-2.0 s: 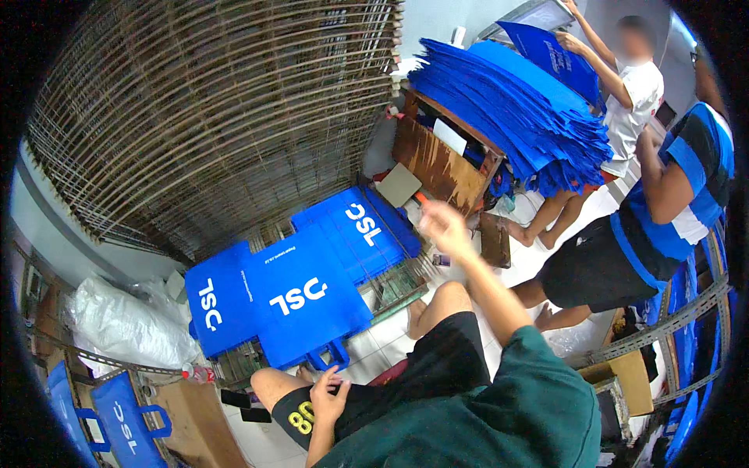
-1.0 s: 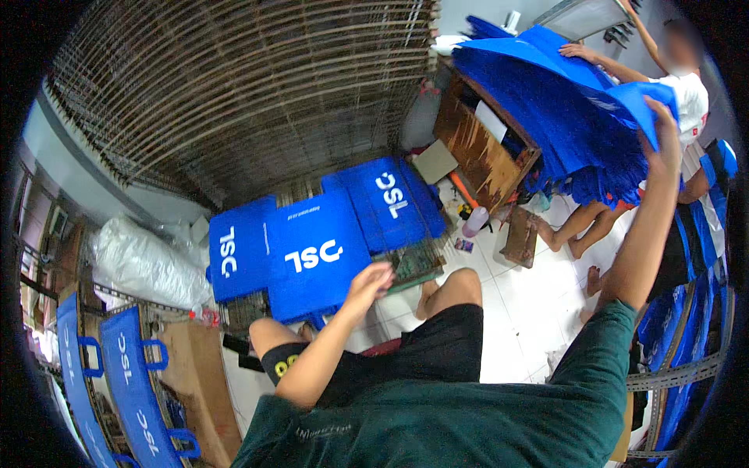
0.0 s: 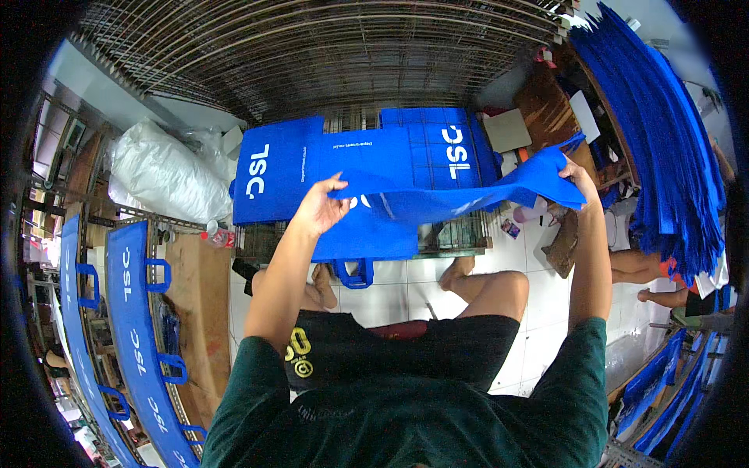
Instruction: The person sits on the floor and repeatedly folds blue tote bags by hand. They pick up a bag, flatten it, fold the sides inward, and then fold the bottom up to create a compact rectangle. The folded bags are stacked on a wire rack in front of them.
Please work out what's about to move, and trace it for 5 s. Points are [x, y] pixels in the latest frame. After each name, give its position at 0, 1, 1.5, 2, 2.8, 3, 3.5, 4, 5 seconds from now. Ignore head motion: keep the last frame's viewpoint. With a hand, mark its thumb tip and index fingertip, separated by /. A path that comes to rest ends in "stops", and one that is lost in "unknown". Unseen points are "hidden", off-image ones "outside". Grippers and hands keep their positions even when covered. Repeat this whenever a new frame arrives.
blue DSL tote bag: [462, 193] [445, 164] [443, 160] [442, 162] [437, 157] stops
left hand: [344, 184]/[346, 172] [391, 211]/[382, 199] [391, 205]/[382, 192] [395, 210]/[390, 209] [399, 174]/[390, 173] [318, 61]/[331, 55] [307, 22]/[321, 23] [352, 227]/[351, 232] [360, 243]/[363, 244]
right hand: [565, 173]/[547, 153] [514, 195]/[520, 179] [512, 189]/[512, 180] [515, 197]/[516, 188] [498, 218]/[503, 207] [514, 245]/[520, 239] [526, 287]/[528, 282] [512, 289]/[519, 283] [512, 278]/[518, 275]

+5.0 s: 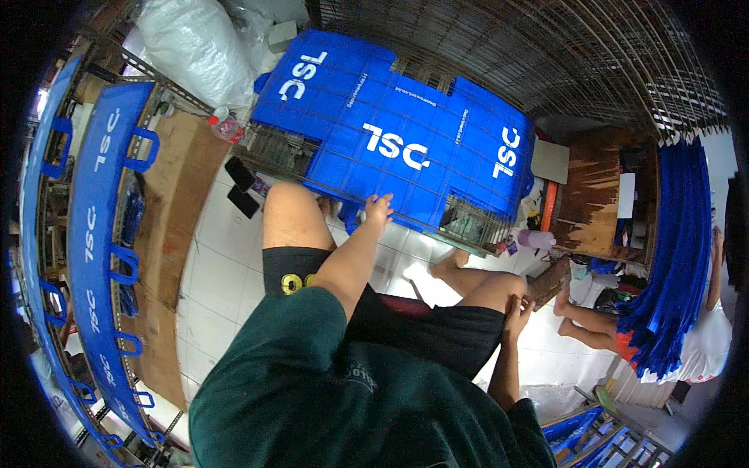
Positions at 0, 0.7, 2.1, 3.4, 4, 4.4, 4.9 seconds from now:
blue DSL tote bag: hidden hidden [726, 270] [507, 243] [395, 184] [398, 137] [393, 144]
wire rack shelf: [386, 135] [404, 125] stops
left hand: [386, 194]/[385, 195] [393, 260]/[381, 240] [390, 253]/[387, 251] [558, 279]/[571, 201] [296, 130]/[319, 108] [297, 144]/[298, 112] [314, 164]/[318, 153]
right hand: [518, 295]/[521, 295] [516, 283]/[519, 282] [696, 370]/[688, 335] [540, 332]/[532, 304] [523, 240]/[521, 197] [482, 226]/[487, 199] [440, 216]/[450, 208]

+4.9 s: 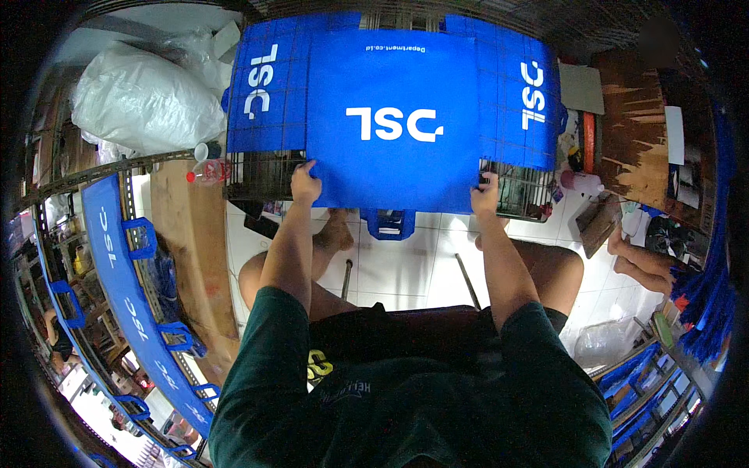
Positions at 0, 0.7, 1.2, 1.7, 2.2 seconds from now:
blue DSL tote bag: [394, 123] [397, 124] [398, 124] [396, 123] [414, 135]
left hand: [314, 175]/[313, 160] [311, 177]/[310, 162] [311, 176]/[310, 162] [313, 179]/[310, 164] [341, 153]/[329, 139]

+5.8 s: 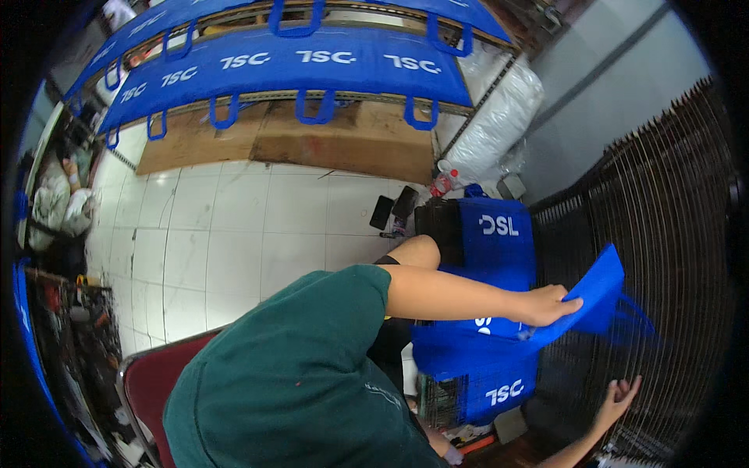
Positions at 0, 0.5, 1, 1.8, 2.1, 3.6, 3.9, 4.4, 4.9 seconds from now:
blue DSL tote bag: [579, 307] [534, 279] [507, 258] [510, 234] [499, 243] stops
left hand: [583, 302]/[564, 316] [585, 213]/[581, 218] [548, 162]/[548, 168] [486, 189]/[485, 188] [468, 206]/[468, 196] [421, 237]/[422, 222] [459, 237]/[464, 219] [498, 333]/[507, 321] [500, 439]/[471, 467]
right hand: [617, 382]/[638, 376] [457, 407]/[437, 380] [540, 340]/[547, 332] [500, 287]/[514, 291] [479, 289]/[485, 289] outside unknown

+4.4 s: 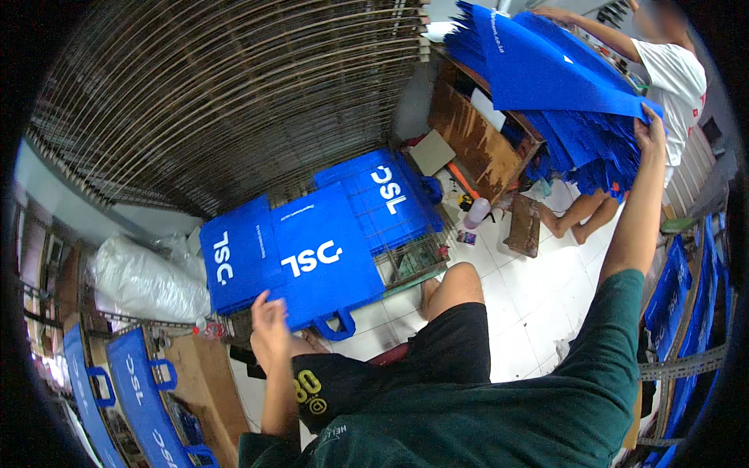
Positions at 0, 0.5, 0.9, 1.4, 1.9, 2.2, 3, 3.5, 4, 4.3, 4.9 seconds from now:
blue DSL tote bag: [550, 73] [542, 157] [457, 272] [378, 197] [374, 191] [374, 201] [374, 201] [376, 201] [370, 197] stops
left hand: [278, 305]/[265, 295] [393, 268]/[452, 270] [316, 306]/[350, 290] [285, 204]/[284, 201] [336, 239]/[323, 233] [345, 257]/[330, 250] [347, 258]/[337, 258] [348, 260]/[339, 259] [279, 175]/[279, 172] [204, 114]/[222, 105] [300, 279]/[308, 278]
right hand: [642, 101]/[641, 99] [695, 187]/[704, 133] [618, 199]/[610, 168] [441, 117]/[440, 113] [454, 187]/[454, 186] [446, 212]/[450, 206] [454, 217]/[459, 211] [455, 216]/[459, 210] [463, 200]/[475, 197] [468, 220]/[477, 213] [481, 254]/[484, 249]

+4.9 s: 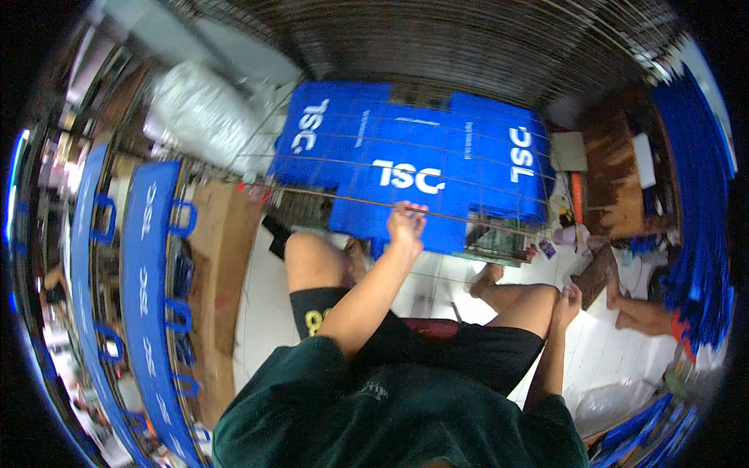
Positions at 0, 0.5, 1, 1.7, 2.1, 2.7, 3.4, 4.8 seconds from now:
left hand: [401, 199]/[408, 201] [403, 224]/[406, 234] [430, 240]/[416, 235] [411, 285]/[406, 259] unknown
right hand: [567, 287]/[571, 284] [569, 283]/[572, 282] [560, 271]/[565, 270] [551, 271]/[556, 270] [554, 277]/[558, 274] [554, 279]/[559, 275] unknown

